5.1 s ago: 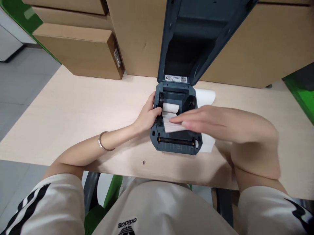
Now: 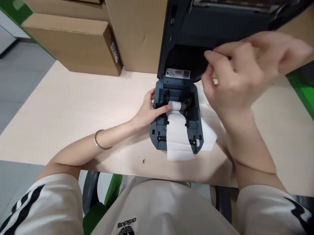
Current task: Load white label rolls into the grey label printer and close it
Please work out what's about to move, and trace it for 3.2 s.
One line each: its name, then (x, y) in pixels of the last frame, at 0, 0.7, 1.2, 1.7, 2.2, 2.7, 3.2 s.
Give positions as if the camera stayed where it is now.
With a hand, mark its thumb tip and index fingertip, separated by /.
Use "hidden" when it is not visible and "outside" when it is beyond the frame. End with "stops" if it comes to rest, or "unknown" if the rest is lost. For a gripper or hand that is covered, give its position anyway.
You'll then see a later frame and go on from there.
grey label printer lid: (206, 26) (194, 35) stops
small white label roll: (175, 106) (173, 106) (182, 105) (225, 99) (217, 102) hidden hidden
left hand: (170, 107)/(159, 88) (162, 110)/(159, 89) (159, 109)/(161, 89) stops
right hand: (213, 58)/(203, 53) (174, 100)/(170, 89) (180, 110)/(182, 100) (224, 98)/(225, 99) (217, 96)/(216, 93) (200, 99)/(198, 89) (200, 113)/(193, 82)

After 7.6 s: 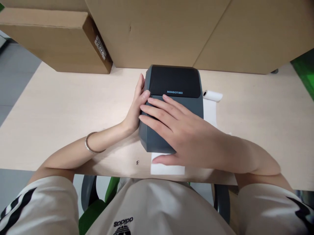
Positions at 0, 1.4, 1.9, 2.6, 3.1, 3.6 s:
grey label printer lid: (172, 108) (173, 110) (174, 109) (206, 11) (183, 19) (183, 19)
left hand: (148, 89)/(147, 74) (149, 87)/(150, 71) (147, 83)/(158, 72) (151, 101)/(148, 78) (150, 109)/(148, 80) (150, 108)/(148, 81)
right hand: (152, 152)/(138, 119) (211, 128)/(224, 134) (206, 120)/(222, 127) (229, 30)/(232, 57) (212, 32)/(205, 39) (167, 109)/(167, 94)

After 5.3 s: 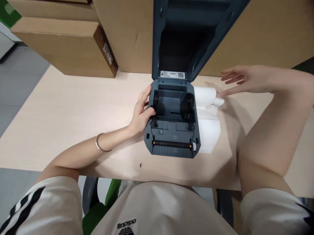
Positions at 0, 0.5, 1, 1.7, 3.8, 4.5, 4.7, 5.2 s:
grey label printer lid: (189, 33) (189, 33) (189, 33) (189, 33) (190, 101) (179, 115) (201, 89) (199, 26)
small white label roll: (218, 102) (227, 91) hidden (161, 109) hidden hidden hidden (170, 107)
right hand: (218, 92)/(220, 75) (222, 90)/(225, 89) (220, 126)/(206, 107) (172, 136)/(164, 136) (215, 105)/(184, 74) (209, 131)/(191, 75) (205, 105)/(203, 69) (206, 53)/(208, 51)

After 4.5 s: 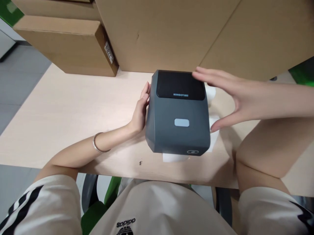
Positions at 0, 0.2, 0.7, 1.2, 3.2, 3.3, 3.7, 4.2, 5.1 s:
grey label printer lid: (180, 113) (201, 88) (199, 25) (188, 31) stops
large white label roll: (210, 93) (210, 93) (210, 93) (210, 93) hidden (198, 93) (240, 78) (175, 87) (174, 86)
right hand: (209, 129)/(192, 73) (205, 103)/(203, 68) (206, 52)/(208, 50) (194, 71)/(195, 73) unknown

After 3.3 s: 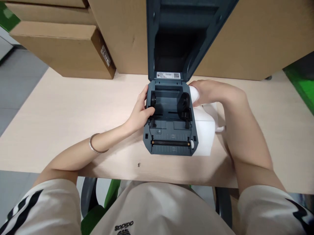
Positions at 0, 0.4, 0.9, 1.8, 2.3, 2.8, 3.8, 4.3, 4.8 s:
grey label printer lid: (182, 33) (182, 33) (182, 33) (182, 33) (182, 33) (182, 33) (180, 38) (189, 33) (172, 113)
large white label roll: (195, 94) (233, 79) (171, 89) (170, 88) (170, 104) stops
left hand: (151, 113)/(151, 83) (150, 112)/(150, 83) (151, 111)/(149, 83) (153, 111)/(151, 84) (153, 111)/(150, 83) (151, 111)/(150, 84) (143, 94)/(152, 82) (134, 87)/(146, 84) (145, 90)/(149, 77)
right hand: (188, 106)/(183, 95) (215, 101)/(225, 65) (171, 101)/(160, 73) (173, 98)/(156, 78) (180, 102)/(167, 86) (177, 154)/(163, 139) (209, 60)/(214, 26) (253, 8)/(205, 29) (174, 118)/(167, 70)

